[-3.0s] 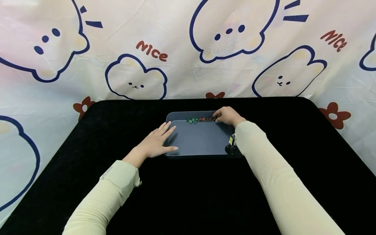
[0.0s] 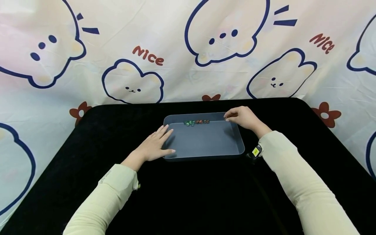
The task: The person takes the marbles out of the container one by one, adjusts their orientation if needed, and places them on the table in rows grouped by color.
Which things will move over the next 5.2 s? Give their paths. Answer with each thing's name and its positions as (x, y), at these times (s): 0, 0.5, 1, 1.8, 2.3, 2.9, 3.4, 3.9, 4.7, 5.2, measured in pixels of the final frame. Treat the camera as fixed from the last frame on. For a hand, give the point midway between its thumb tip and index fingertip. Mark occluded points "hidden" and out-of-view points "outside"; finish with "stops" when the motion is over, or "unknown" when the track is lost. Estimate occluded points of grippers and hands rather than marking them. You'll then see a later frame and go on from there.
dark amber glass marble: (225, 119) (237, 119) (248, 124) (252, 129) stops
right hand: (221, 119) (233, 119) (244, 123) (249, 128) (249, 129) (252, 127) (253, 128) (242, 125) (224, 119) (218, 117)

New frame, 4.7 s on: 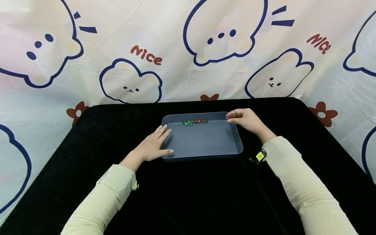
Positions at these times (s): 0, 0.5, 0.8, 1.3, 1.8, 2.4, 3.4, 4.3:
right hand: (223, 119) (217, 117) (214, 115) (209, 115) (206, 117) (203, 120) stops

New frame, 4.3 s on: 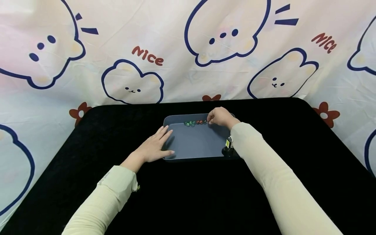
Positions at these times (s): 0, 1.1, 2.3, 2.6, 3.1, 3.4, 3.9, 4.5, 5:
dark amber glass marble: (208, 123) (208, 123) (221, 125) (228, 126) (242, 128) (248, 130) (261, 129) (267, 129) (265, 128)
right hand: (205, 123) (204, 124) (217, 125) (225, 125) (238, 127) (244, 129) (257, 128) (263, 129) (261, 128)

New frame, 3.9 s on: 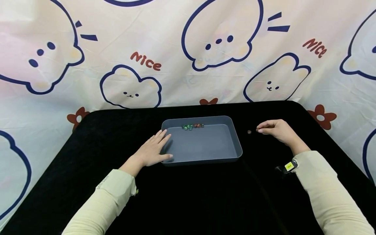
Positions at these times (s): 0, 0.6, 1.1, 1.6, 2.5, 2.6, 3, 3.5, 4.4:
right hand: (253, 130) (259, 131) (257, 130) (258, 130) (258, 130) (258, 130) (262, 131) (259, 134) (231, 132)

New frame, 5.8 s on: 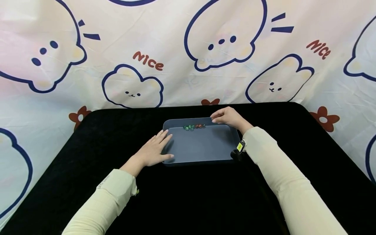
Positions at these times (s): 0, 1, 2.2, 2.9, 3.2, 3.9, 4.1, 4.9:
dark amber glass marble: (204, 126) (204, 126) (203, 126) (202, 126) (200, 127) (206, 128) (208, 130) (229, 134)
right hand: (207, 119) (200, 124) (202, 128) (199, 126) (197, 126) (202, 129) (204, 130) (225, 134)

